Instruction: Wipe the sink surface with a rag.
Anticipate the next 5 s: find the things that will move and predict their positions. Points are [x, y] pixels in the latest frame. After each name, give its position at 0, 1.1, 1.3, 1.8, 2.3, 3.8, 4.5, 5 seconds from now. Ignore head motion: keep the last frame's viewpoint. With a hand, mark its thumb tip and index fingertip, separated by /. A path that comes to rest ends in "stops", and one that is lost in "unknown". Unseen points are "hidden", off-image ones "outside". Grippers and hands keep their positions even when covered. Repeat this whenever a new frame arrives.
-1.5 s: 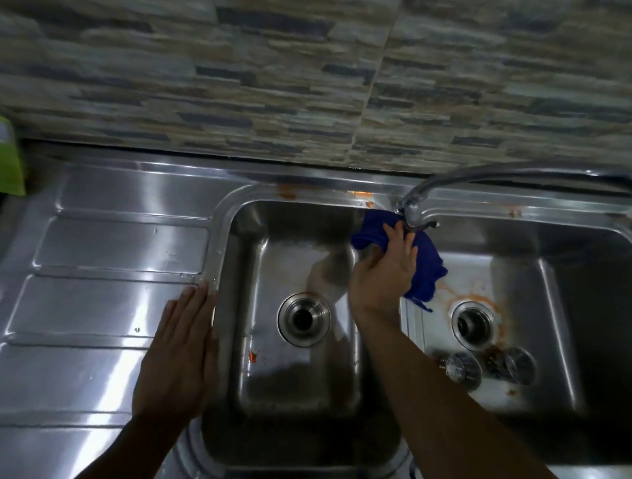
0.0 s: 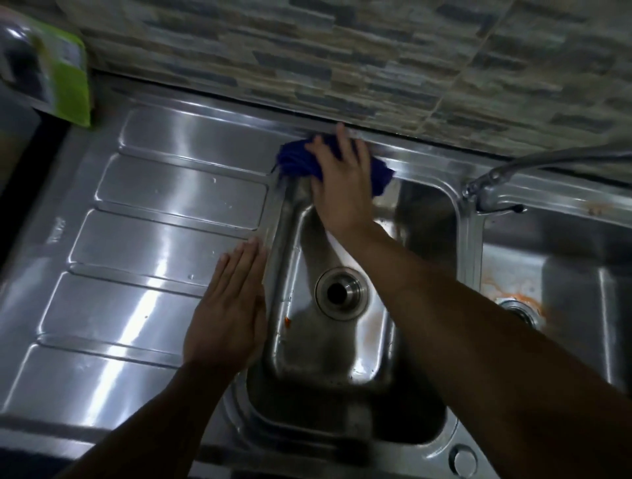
blue rag: [331, 163] [418, 179] [318, 175] [244, 427] [320, 458] [341, 217] [294, 302] [295, 323]
left hand: [262, 291]/[263, 250] [243, 293]/[245, 250] [202, 328]/[199, 283] [192, 336]/[192, 290] [196, 334]/[193, 291] [246, 259]/[249, 224] stops
right hand: [318, 179]/[317, 138] [424, 206]/[422, 157] [332, 195]/[315, 153] [264, 446]/[240, 411] outside/[304, 445] [320, 236]/[329, 217] [301, 326]/[282, 308] [307, 354]/[289, 330]

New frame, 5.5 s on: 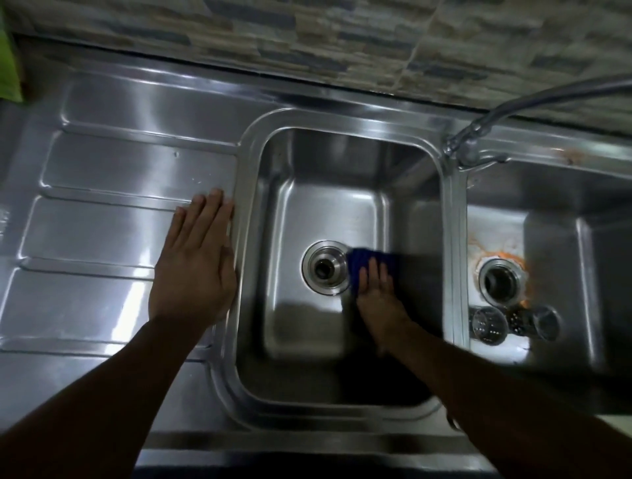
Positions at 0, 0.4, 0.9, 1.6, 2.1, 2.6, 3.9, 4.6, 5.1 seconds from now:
blue rag: [371, 268] [373, 218] [302, 361] [398, 304] [380, 273] [326, 195] [307, 286] [468, 282] [502, 204]
left hand: [227, 241]/[224, 200] [225, 239]/[223, 199] [224, 241]/[222, 199] [226, 240]/[223, 199] [225, 242]/[224, 201] [224, 237]/[224, 200] [232, 243]/[225, 203] [409, 383]/[396, 371] [445, 315]/[432, 280]
right hand: [372, 286]/[370, 263] [368, 245]/[368, 216] [320, 366]/[307, 365] [378, 310]/[376, 304] [377, 307]/[372, 280] [323, 200]/[337, 183] [322, 302]/[311, 281] [461, 317]/[476, 275] [518, 223]/[529, 181]

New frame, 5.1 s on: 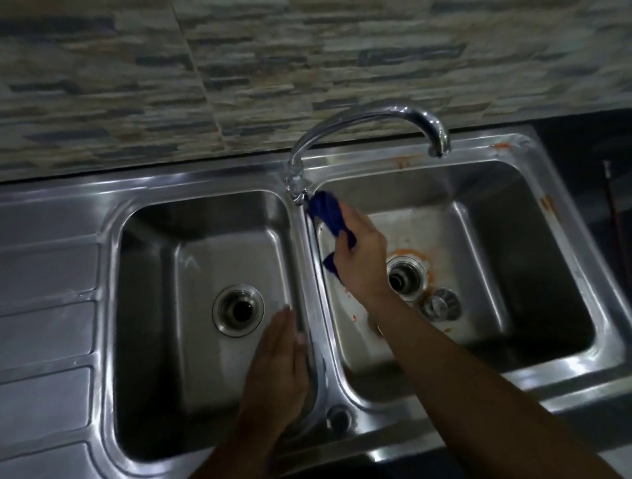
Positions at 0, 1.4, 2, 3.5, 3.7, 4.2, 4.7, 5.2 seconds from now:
blue rag: [329, 222] [508, 147] [528, 185] [580, 310] [534, 343] [368, 370] [334, 306] [338, 276]
left hand: [300, 333]/[293, 303] [347, 261]/[345, 240] [349, 262]/[347, 242] [341, 333]/[330, 300] [324, 330]/[331, 293] [300, 345]/[292, 308] [294, 349]/[290, 320] [327, 254]/[307, 225]
right hand: [347, 234]/[342, 199] [511, 176]/[502, 149] [534, 214]/[526, 186] [600, 348]/[589, 306] [554, 373]/[541, 331] [381, 389]/[380, 341] [339, 301]/[329, 270] [327, 293]/[326, 267]

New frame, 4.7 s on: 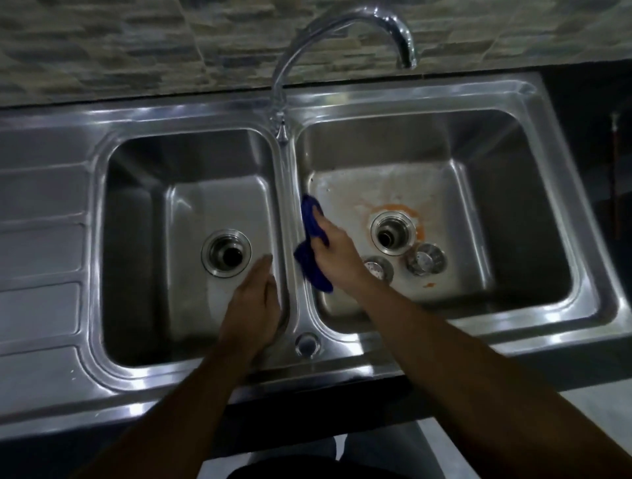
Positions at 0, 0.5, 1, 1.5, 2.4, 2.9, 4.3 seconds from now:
blue rag: [313, 245] [324, 224] [328, 181] [380, 173] [390, 172] [387, 176] [327, 176]
left hand: [270, 278]/[269, 254] [308, 191]/[290, 163] [307, 191]/[293, 165] [301, 198]/[293, 165] [304, 194]/[293, 164] stops
right hand: [318, 239]/[310, 210] [312, 239]/[313, 215] [333, 213]/[330, 188] [360, 202]/[375, 176] [384, 196]/[387, 168] [395, 185]/[403, 165] [331, 216]/[321, 185]

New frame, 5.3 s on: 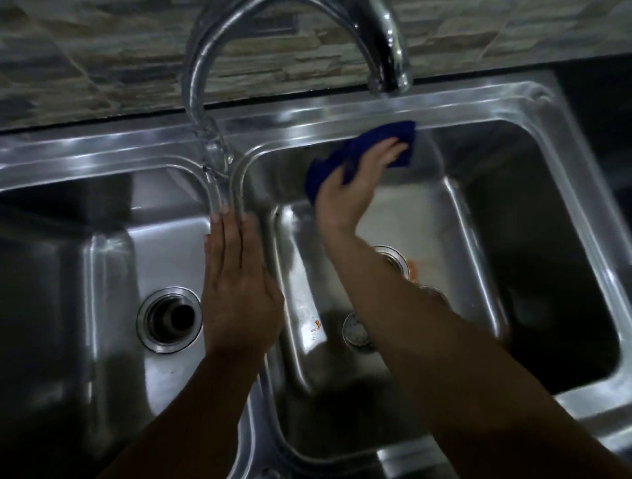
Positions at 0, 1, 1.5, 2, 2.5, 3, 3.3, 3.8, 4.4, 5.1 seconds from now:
blue rag: [357, 158] [439, 229] [466, 291] [464, 289] [466, 288] [468, 286] [467, 286] [465, 283] [454, 262] [351, 307]
metal strainer basket: [433, 297] [433, 297] [435, 302] [435, 203] [430, 205] stops
metal strainer basket: [359, 332] [359, 332] [359, 332] [359, 332] [359, 332] [360, 321] [345, 253] [338, 214] stops
left hand: [253, 262]/[238, 216] [341, 296]/[341, 242] [443, 330]/[426, 280] [447, 226]/[420, 192] [411, 263]/[380, 245] [379, 341]/[357, 302] [367, 275]/[342, 236] [358, 230]/[324, 189] [292, 262]/[278, 234] [274, 261]/[267, 229]
right hand: [343, 178]/[388, 142] [446, 251]/[432, 214] [475, 315]/[455, 281] [467, 322]/[453, 282] [469, 311]/[455, 281] [473, 319]/[458, 280] [472, 316]/[456, 279] [469, 317]/[453, 277] [451, 299]/[450, 253] [346, 350]/[337, 304]

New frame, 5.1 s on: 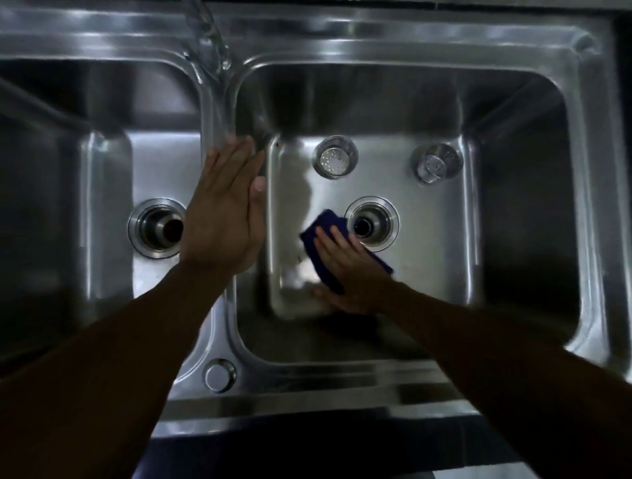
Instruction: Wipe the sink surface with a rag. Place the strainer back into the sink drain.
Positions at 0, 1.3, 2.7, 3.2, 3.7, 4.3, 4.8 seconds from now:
blue rag: [333, 249] [350, 252] [492, 434] outside outside outside outside
left hand: [254, 177]/[254, 146] [254, 180]/[258, 158] [512, 362]/[475, 353] outside outside outside outside
right hand: [320, 286]/[321, 244] [359, 283]/[339, 260] [485, 445]/[498, 370] outside outside outside outside

